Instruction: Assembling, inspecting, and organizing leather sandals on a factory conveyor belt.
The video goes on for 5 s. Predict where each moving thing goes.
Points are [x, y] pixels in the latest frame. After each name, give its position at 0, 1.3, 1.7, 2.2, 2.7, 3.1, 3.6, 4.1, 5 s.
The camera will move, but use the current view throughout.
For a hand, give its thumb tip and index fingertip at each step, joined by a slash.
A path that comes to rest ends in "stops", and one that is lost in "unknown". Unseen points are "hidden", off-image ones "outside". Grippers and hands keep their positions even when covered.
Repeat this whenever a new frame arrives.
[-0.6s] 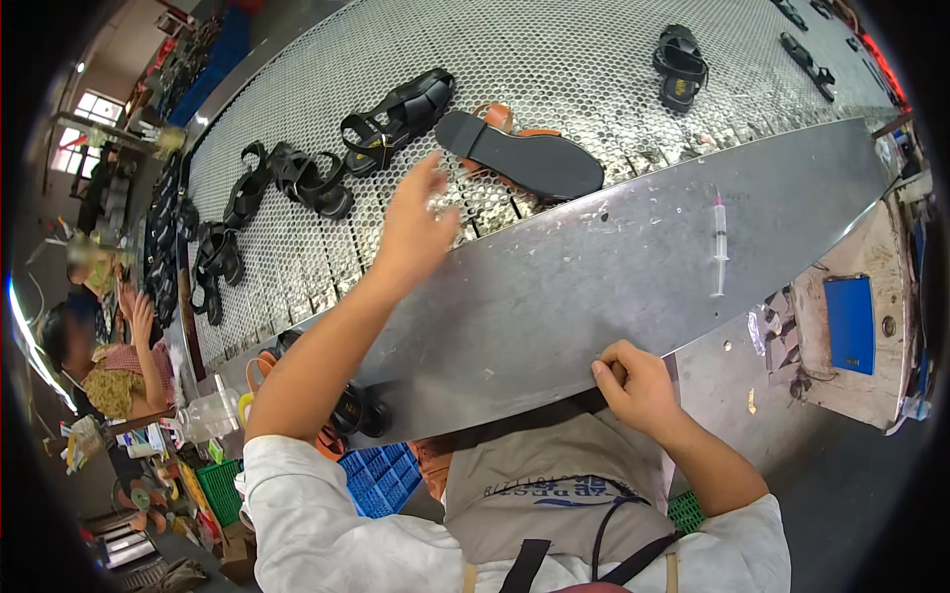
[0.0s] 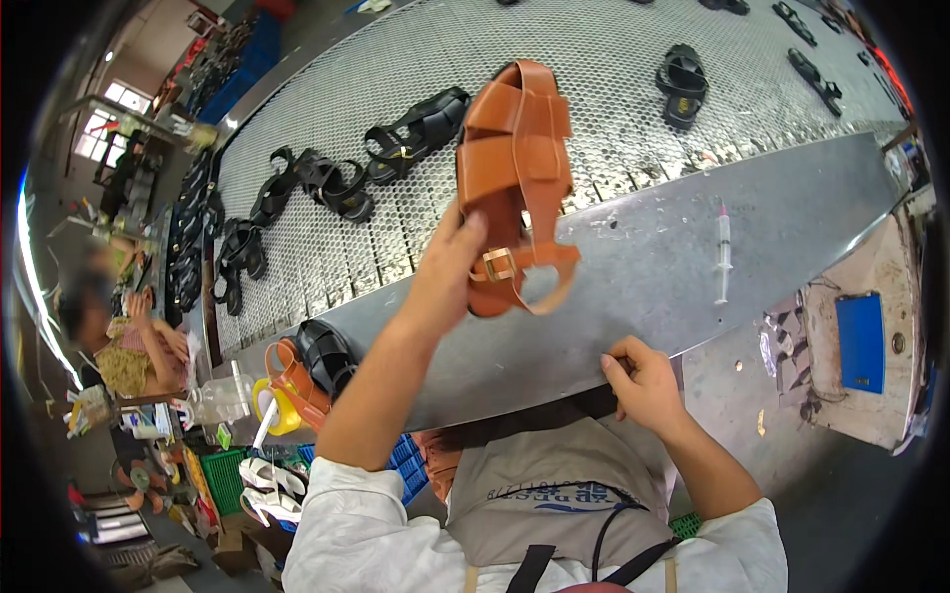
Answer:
brown leather sandal: [514, 185] [535, 352] [589, 451] [568, 411] [585, 351] [416, 161] stops
black leather sandal: [681, 85] [681, 85] [681, 85] [681, 85] [681, 85] [681, 85] [603, 133] [606, 404] [633, 391]
left hand: [475, 211]/[488, 185] [532, 385]/[549, 350] [556, 451]/[555, 420] [516, 403]/[527, 400] [494, 355]/[517, 352] [496, 257]/[495, 243] [486, 295]/[515, 278] [547, 411]/[552, 389] [593, 391]/[597, 397]
right hand: [605, 361]/[608, 367] [553, 338]/[550, 338] [577, 432]/[593, 426] [617, 390]/[611, 379] [677, 291]/[640, 297] [629, 246]/[636, 237] [612, 163]/[640, 181] [633, 415]/[663, 405] [680, 360]/[676, 344]

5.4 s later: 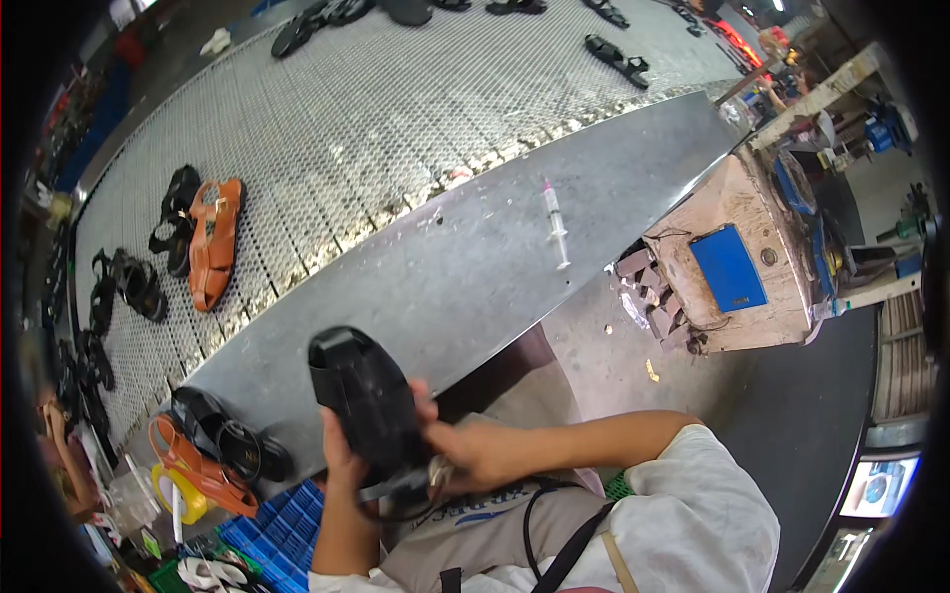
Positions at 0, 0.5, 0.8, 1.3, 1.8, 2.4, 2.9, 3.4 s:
black leather sandal: [371, 415] [422, 455] [426, 447] [432, 446] [256, 197] [186, 173] stops
black leather sandal: [297, 33] [297, 33] [297, 33] [297, 33] [297, 33] [297, 33] outside outside
left hand: [327, 411]/[397, 387] [413, 434]/[428, 447] [389, 459]/[393, 450] [386, 483]/[388, 458] [290, 255]/[281, 236] [288, 55]/[262, 34] [316, 10]/outside outside
right hand: [444, 480]/[428, 454] [444, 405]/[457, 411] [460, 385]/[470, 395] [476, 387]/[483, 379] [527, 251]/[541, 249] [521, 221]/[530, 218] [538, 201]/[544, 195] [547, 202]/[557, 198]

